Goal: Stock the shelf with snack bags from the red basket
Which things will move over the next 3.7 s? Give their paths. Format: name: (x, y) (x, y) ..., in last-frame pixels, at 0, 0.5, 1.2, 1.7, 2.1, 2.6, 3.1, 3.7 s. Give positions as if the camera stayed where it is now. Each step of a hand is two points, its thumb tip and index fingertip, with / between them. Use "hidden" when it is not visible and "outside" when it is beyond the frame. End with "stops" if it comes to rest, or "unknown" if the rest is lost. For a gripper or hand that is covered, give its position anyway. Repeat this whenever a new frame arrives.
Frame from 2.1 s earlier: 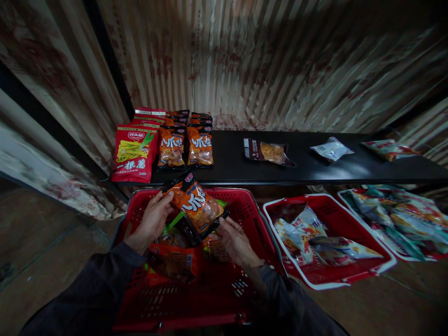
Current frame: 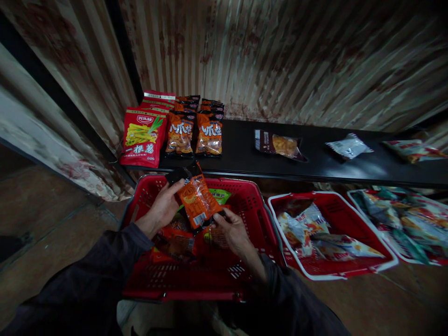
orange and black snack bag: (196, 197) (197, 197) (202, 200) (201, 201) (203, 201) (203, 200) (212, 203) (211, 198)
left hand: (186, 181)/(186, 179) (197, 193)/(189, 184) (205, 205)/(199, 188) stops
right hand: (214, 215)/(213, 213) (215, 216)/(214, 206) (218, 213)/(214, 204) (220, 216)/(218, 200) (222, 220)/(214, 205) (216, 222)/(214, 203) (210, 225)/(215, 200) (224, 213)/(217, 205)

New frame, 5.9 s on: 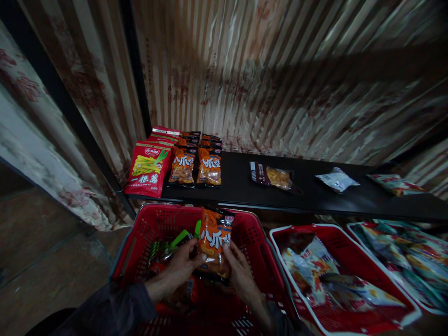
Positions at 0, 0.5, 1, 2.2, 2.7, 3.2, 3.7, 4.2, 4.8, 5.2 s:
orange and black snack bag: (214, 242) (218, 212) (214, 195) (188, 171) (191, 170) (212, 169) stops
right hand: (226, 245)/(220, 237) (223, 231)/(221, 218) (217, 208)/(218, 198) (192, 184)/(200, 170) (194, 184)/(202, 171) (216, 182)/(223, 172) (216, 178)/(227, 170) (217, 173)/(220, 169) stops

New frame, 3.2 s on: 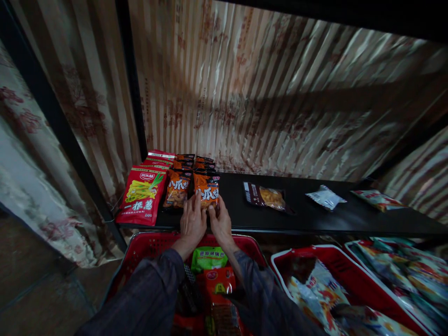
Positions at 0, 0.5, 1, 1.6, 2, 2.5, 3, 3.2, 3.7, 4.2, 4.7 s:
left hand: (202, 210)/(201, 193) (204, 211)/(201, 193) (206, 205)/(200, 191) (205, 204)/(200, 190) (205, 204)/(200, 189) (204, 207)/(201, 191) (204, 214)/(201, 197) (202, 217)/(201, 199) (200, 219)/(202, 202) (196, 228)/(197, 210) (184, 240)/(192, 225)
right hand: (211, 206)/(217, 195) (211, 202)/(221, 193) (212, 197)/(215, 191) (211, 195)/(216, 189) (211, 196)/(217, 190) (213, 198)/(219, 192) (210, 201)/(216, 192) (211, 199)/(217, 190) (209, 201)/(219, 191) (211, 216)/(218, 199) (201, 218)/(211, 202)

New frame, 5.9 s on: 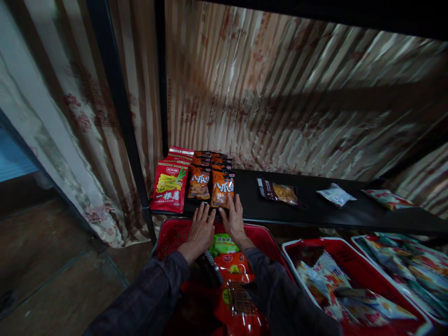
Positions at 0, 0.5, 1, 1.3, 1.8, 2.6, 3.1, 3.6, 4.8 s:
left hand: (212, 228)/(215, 211) (214, 222)/(217, 209) (213, 221)/(216, 208) (212, 221)/(215, 209) (212, 222)/(215, 209) (204, 197)/(203, 185) (206, 192)/(201, 181) (207, 194)/(200, 180) (202, 193)/(195, 181)
right hand: (222, 209)/(229, 195) (221, 205)/(229, 192) (222, 203)/(230, 191) (222, 202)/(233, 190) (222, 206)/(227, 193) (217, 190)/(219, 177) (218, 173)/(219, 164) (212, 174)/(214, 167) (212, 173)/(212, 164)

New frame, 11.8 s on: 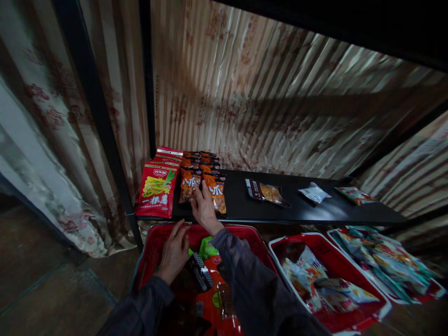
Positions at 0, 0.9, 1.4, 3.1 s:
left hand: (184, 236)/(190, 227) (189, 201)/(184, 191) (189, 198)/(187, 190) (202, 334)/(202, 313)
right hand: (195, 199)/(195, 185) (190, 198)/(189, 183) (190, 197)/(190, 183) (214, 318)/(202, 302)

